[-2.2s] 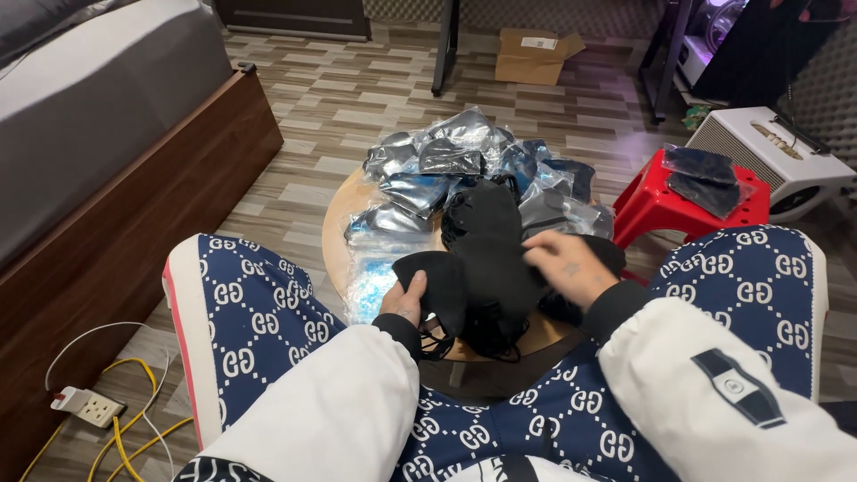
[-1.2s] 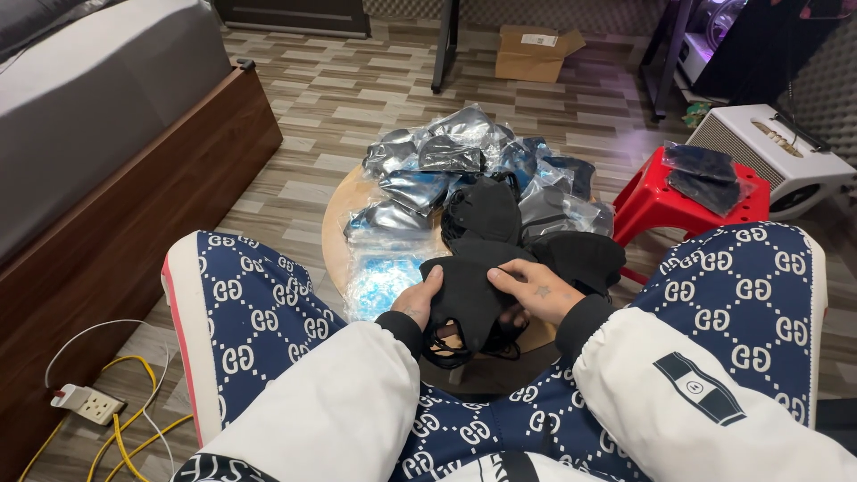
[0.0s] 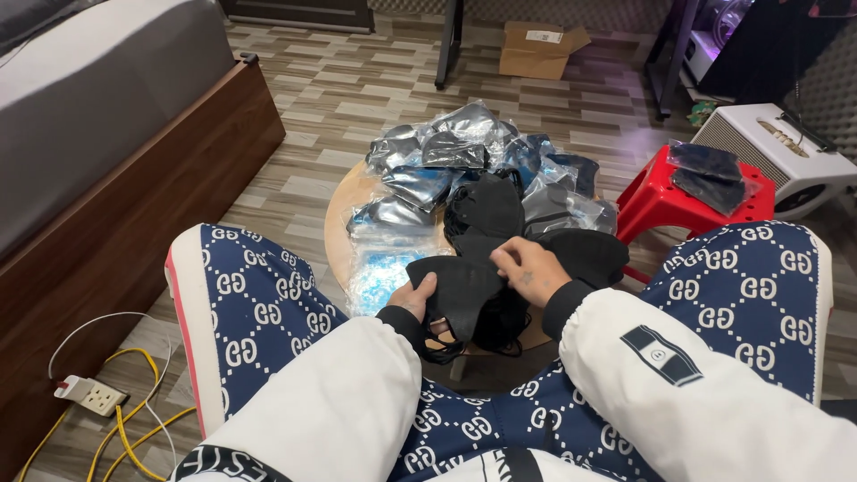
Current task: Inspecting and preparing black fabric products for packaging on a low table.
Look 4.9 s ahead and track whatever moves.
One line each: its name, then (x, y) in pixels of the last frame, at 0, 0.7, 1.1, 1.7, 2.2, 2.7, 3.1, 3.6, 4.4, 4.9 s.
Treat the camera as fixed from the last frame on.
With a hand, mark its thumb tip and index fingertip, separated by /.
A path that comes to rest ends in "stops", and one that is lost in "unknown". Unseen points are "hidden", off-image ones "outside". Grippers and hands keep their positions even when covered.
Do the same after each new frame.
stack of black face masks: (454, 291) (456, 292) (457, 293) (457, 294) (449, 293) (431, 286) (452, 300) (467, 297) (469, 286) (467, 299)
black face mask: (490, 254) (490, 254) (490, 254) (498, 262) (503, 255) (505, 280) (468, 285) (472, 288) hidden hidden
left hand: (440, 272)/(429, 275) (438, 270)/(426, 275) (437, 269)/(426, 274) (438, 270)/(427, 276) (443, 269)/(428, 275) (420, 266)/(409, 271) (444, 264)/(438, 264) (451, 254)/(440, 266) (433, 239)/(459, 235) (462, 274)/(445, 274)
right hand: (496, 253)/(498, 258) (509, 274)/(524, 250) (507, 266)/(525, 240) (520, 255)/(535, 240) (540, 237)/(536, 226) (536, 263)/(530, 253) (500, 276)/(504, 263) (498, 279)/(508, 261) (493, 267)/(486, 281) (485, 271)/(485, 279)

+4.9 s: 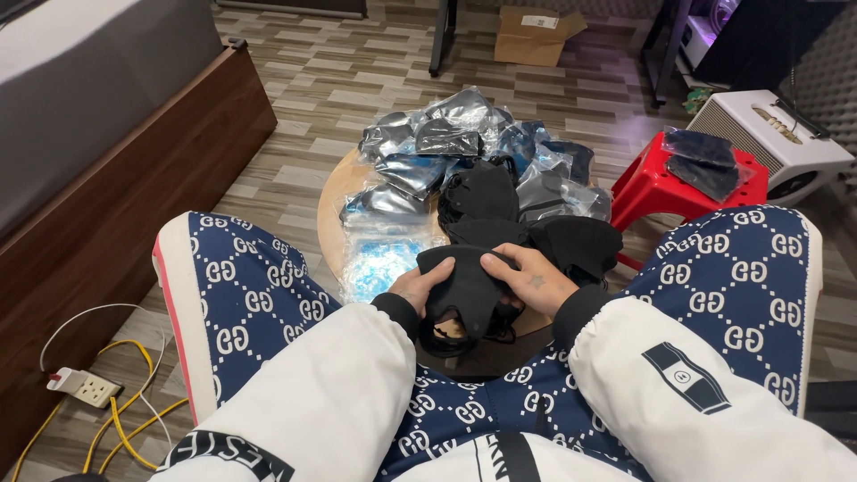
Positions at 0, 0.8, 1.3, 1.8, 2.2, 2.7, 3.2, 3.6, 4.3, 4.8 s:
stack of black face masks: (465, 287) (459, 296) (460, 300) (433, 281) (450, 294) (466, 290) (468, 277) (463, 287) (452, 287) (448, 289)
black face mask: (487, 236) (487, 236) (492, 240) (503, 262) (462, 281) (472, 280) hidden hidden hidden hidden
left hand: (459, 262)/(443, 262) (450, 271)/(439, 277) (448, 272)/(436, 279) (432, 257)/(421, 265) (447, 270)/(438, 268) (442, 246)/(433, 261) (423, 223)/(449, 219) (457, 267)/(442, 274) (436, 268)/(425, 272) (444, 268)/(431, 273)
right hand: (483, 257)/(483, 266) (491, 244)/(509, 210) (517, 219)/(526, 209) (528, 226)/(525, 224) (490, 262)/(495, 256) (496, 255)/(502, 252) (494, 256)/(482, 272) (488, 255)/(491, 264) (492, 257)/(512, 216) (526, 204)/(527, 199)

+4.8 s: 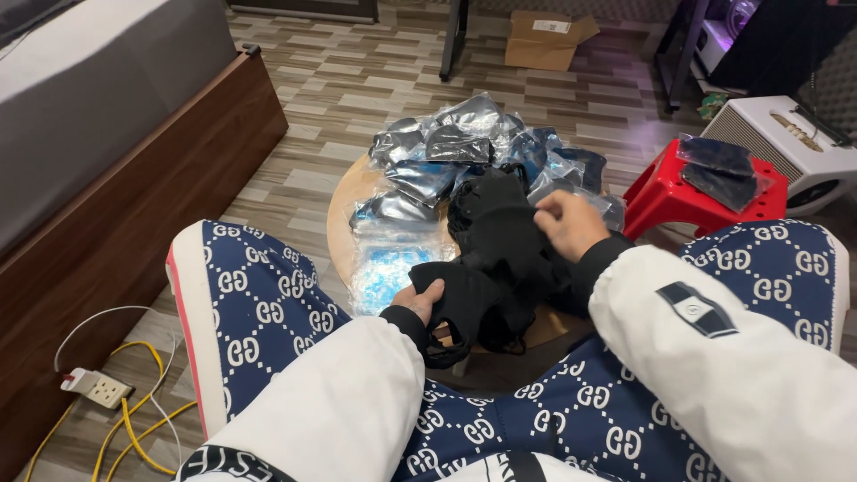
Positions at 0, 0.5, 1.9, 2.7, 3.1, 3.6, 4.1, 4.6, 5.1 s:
stack of black face masks: (457, 300) (441, 288) (483, 291) (496, 275) (518, 256) (514, 260) (510, 259) (512, 260) (501, 269)
black face mask: (510, 245) (478, 297) hidden hidden hidden hidden hidden hidden hidden
left hand: (454, 279)/(439, 283) (446, 276)/(434, 272) (445, 241)/(463, 234) (468, 275)/(458, 271) (403, 283)/(385, 274) (395, 279)/(373, 269) (382, 278)/(356, 268) (393, 268)/(380, 263) (391, 245)/(383, 243)
right hand: (538, 215)/(539, 210) (510, 273)/(502, 271) (504, 270)/(509, 273) (506, 277)/(514, 264) (534, 256)/(555, 246) (532, 261)/(542, 250) (529, 263)/(536, 255) (527, 263)/(536, 256) (512, 273)/(528, 258)

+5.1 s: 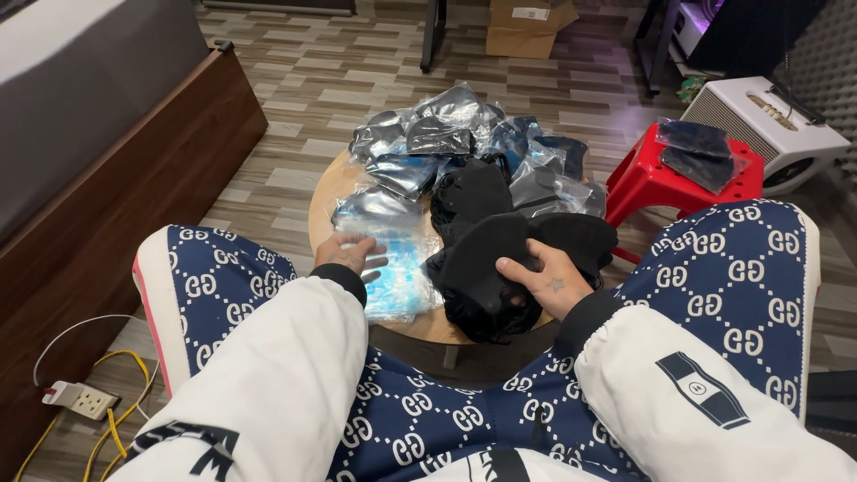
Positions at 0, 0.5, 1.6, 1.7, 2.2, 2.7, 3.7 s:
stack of black face masks: (482, 258) (500, 203) (489, 252) (484, 254) (460, 275) (470, 239) (440, 227)
clear plastic bag: (396, 268) (434, 266) (463, 275) (463, 275) (456, 271) (461, 239) (448, 227)
left hand: (372, 240)/(364, 238) (421, 246)/(414, 242) (456, 260)/(450, 242) (461, 260)/(451, 239) (459, 252)/(457, 233) (424, 235)/(410, 227) (434, 230)/(421, 238)
right hand: (492, 262)/(509, 247) (519, 209)/(522, 199) (498, 255)/(490, 243) (495, 258)/(481, 241) (485, 260)/(466, 253) (502, 243)/(498, 246) (499, 221)/(497, 224)

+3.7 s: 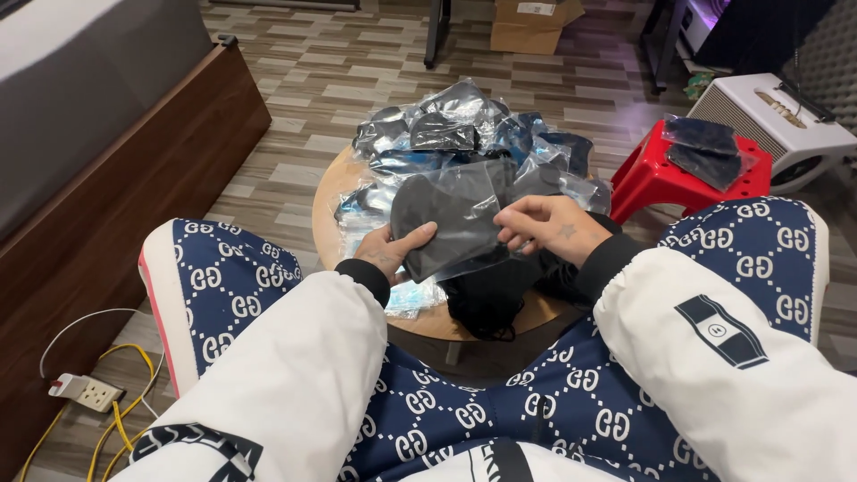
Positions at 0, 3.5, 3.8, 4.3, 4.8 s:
left hand: (436, 224)/(423, 233) (427, 237)/(432, 238) (425, 242)/(426, 244) (424, 254)/(424, 258) (399, 239)/(400, 267)

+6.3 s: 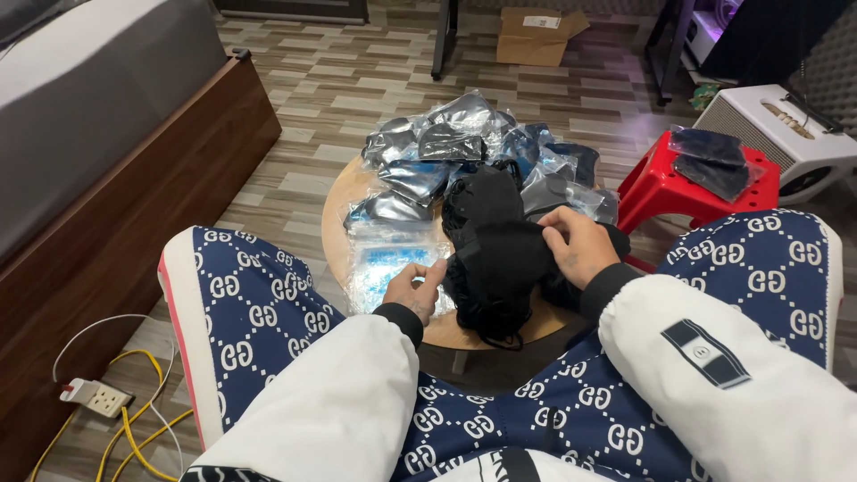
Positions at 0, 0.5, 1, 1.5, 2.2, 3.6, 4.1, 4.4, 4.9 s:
black face mask: (510, 260) (471, 288) (450, 298) (452, 297) (437, 286) (469, 296) (448, 300) (452, 301) (456, 305)
black face mask: hidden hidden (496, 269) (496, 269) (503, 278) (478, 293) (454, 297) (457, 300) (461, 304)
left hand: (443, 261)/(436, 281) (457, 277)/(450, 286) (444, 286)/(429, 290) (446, 288)/(436, 291) (438, 267)/(423, 277) (432, 247)/(453, 248) (437, 277)/(425, 291) (438, 278)/(428, 292) (442, 281)/(432, 294)
right hand: (543, 233)/(540, 229) (507, 274)/(500, 271) (520, 280)/(532, 253) (517, 274)/(532, 241) (536, 249)/(531, 244) (498, 275)/(488, 283) (509, 274)/(511, 266) (516, 279)/(529, 250) (521, 275)/(538, 243)

